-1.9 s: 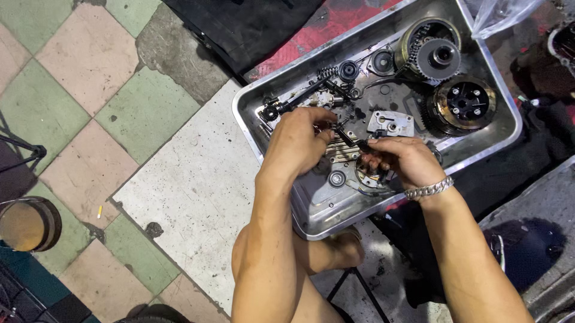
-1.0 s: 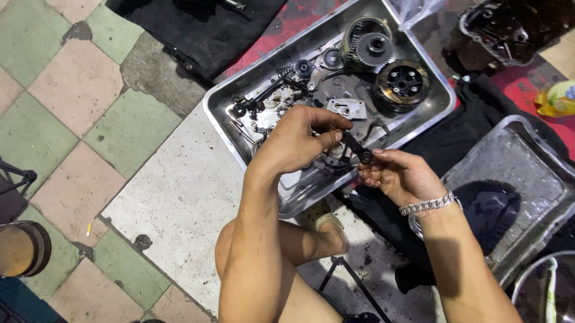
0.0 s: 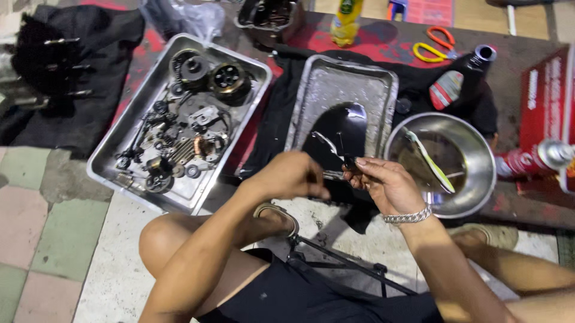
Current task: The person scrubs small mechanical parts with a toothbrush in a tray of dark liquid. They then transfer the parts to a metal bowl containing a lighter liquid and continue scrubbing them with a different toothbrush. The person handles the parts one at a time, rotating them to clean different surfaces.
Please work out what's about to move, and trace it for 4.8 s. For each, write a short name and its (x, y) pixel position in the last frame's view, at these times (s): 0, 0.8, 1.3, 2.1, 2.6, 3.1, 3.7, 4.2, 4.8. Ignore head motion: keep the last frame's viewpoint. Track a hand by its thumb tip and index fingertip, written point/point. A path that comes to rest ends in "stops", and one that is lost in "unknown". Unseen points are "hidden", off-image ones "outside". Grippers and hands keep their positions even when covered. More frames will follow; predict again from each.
small black metal engine part: (349, 163) (392, 159) (390, 154) (291, 154) (286, 159) stops
white toothbrush: (330, 146) (330, 146) (330, 146) (315, 162) (308, 173) (300, 170) (299, 171) (297, 175) (300, 176)
left hand: (321, 197)/(315, 189) (374, 162)/(372, 150) (375, 146)/(376, 135) (287, 157)/(286, 151) (287, 160)/(283, 155) stops
right hand: (363, 162)/(350, 165) (404, 172)/(412, 163) (397, 166)/(405, 159) (321, 176)/(326, 173) (313, 192)/(310, 177) (301, 192)/(300, 176) (300, 194)/(299, 178) (299, 201)/(296, 182) (300, 202)/(298, 186)

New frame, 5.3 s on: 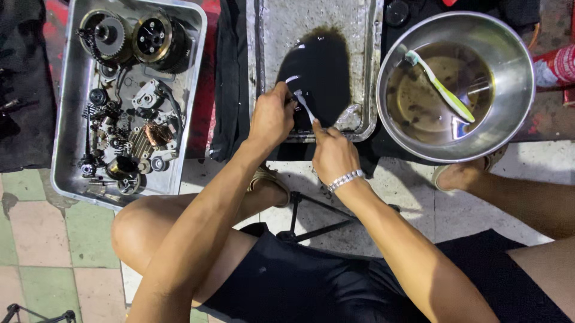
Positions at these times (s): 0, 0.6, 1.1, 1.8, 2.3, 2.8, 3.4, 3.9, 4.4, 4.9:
white toothbrush: (310, 114) (312, 119) (311, 122) (313, 123) (315, 119) (316, 125) (305, 117) (309, 130) (305, 117) (314, 126)
right hand: (320, 140)/(315, 119) (322, 151)/(317, 127) (323, 155)/(316, 130) (322, 152)/(318, 128) (325, 144)/(319, 123) (326, 150)/(320, 129) (309, 140)/(307, 120) (311, 150)/(312, 134) (312, 139)/(307, 121) (324, 159)/(320, 135)

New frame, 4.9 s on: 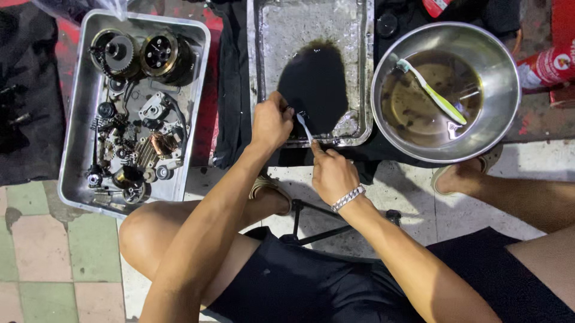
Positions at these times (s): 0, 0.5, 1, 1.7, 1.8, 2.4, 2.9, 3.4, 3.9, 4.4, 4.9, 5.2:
white toothbrush: (308, 135) (320, 134) (311, 128) (308, 126) (310, 136) (310, 132) stops
left hand: (289, 109)/(283, 105) (290, 105)/(282, 101) (293, 116)/(293, 115) stops
right hand: (319, 166)/(314, 143) (329, 160)/(323, 139) (320, 154)/(316, 133) (315, 155)/(313, 132) (317, 167)/(315, 144) (318, 164)/(316, 141) (321, 163)/(320, 139) (318, 163)/(316, 139) (318, 165)/(317, 140) (320, 162)/(316, 140) (324, 154)/(320, 133) (323, 155)/(317, 134)

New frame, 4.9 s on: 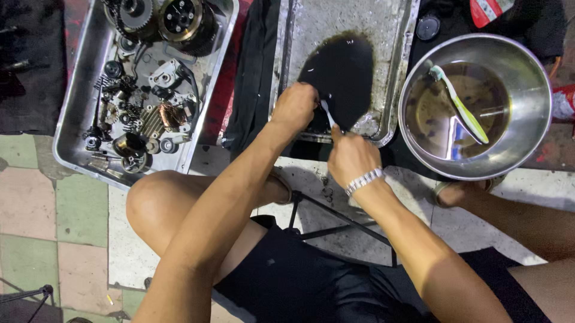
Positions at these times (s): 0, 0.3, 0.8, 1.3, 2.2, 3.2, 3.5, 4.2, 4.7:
white toothbrush: (331, 121) (330, 120) (330, 124) (327, 121) (328, 130) (348, 126) (350, 126) (344, 124) (329, 122)
right hand: (339, 149)/(337, 127) (337, 149)/(334, 127) (337, 155)/(334, 131) (330, 151)/(331, 128) (331, 165)/(334, 139) (349, 148)/(351, 128) (351, 147)/(354, 127) (349, 151)/(351, 133) (333, 145)/(331, 125)

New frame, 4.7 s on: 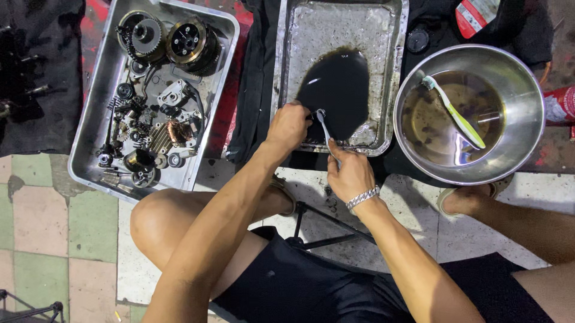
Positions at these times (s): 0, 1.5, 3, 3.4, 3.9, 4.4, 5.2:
white toothbrush: (327, 135) (323, 127) (322, 132) (322, 134) (325, 123) (324, 132) (322, 124)
right hand: (331, 157)/(329, 138) (328, 155)/(330, 131) (326, 158)/(324, 140) (323, 161)/(325, 141) (325, 150)/(327, 130) (326, 159)/(325, 139) (321, 148)/(323, 130)

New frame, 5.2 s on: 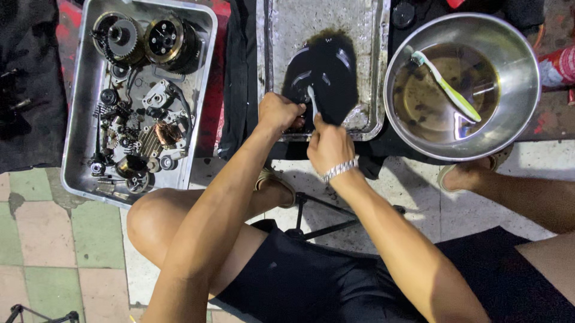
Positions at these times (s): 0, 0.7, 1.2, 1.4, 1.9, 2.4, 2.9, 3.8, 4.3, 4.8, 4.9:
small black metal engine part: (305, 103) (305, 100) (303, 102) (307, 101) (319, 114) (350, 128) (349, 127) (349, 126) (348, 123) (335, 110) (334, 108)
white toothbrush: (315, 109) (316, 107) (326, 122) (331, 118) (341, 127) (376, 146) (372, 149) (372, 148) (367, 137) stops
left hand: (304, 107)/(299, 114) (303, 107)/(298, 113) (301, 110)/(296, 104) (298, 109)/(295, 98) (317, 121)/(315, 110) (347, 135)/(348, 122) (348, 134)/(349, 122) (348, 131)/(347, 119) (345, 130)/(344, 118) (331, 115)/(334, 107) (330, 113)/(334, 107)
right hand: (317, 134)/(317, 115) (317, 131)/(317, 113) (330, 140)/(329, 123) (334, 139)/(335, 122) (344, 149)/(344, 132) (376, 172)/(380, 152) (372, 176)/(373, 156) (370, 175)/(373, 153) (365, 165)/(368, 144) (371, 164)/(375, 145) (370, 166)/(374, 146)

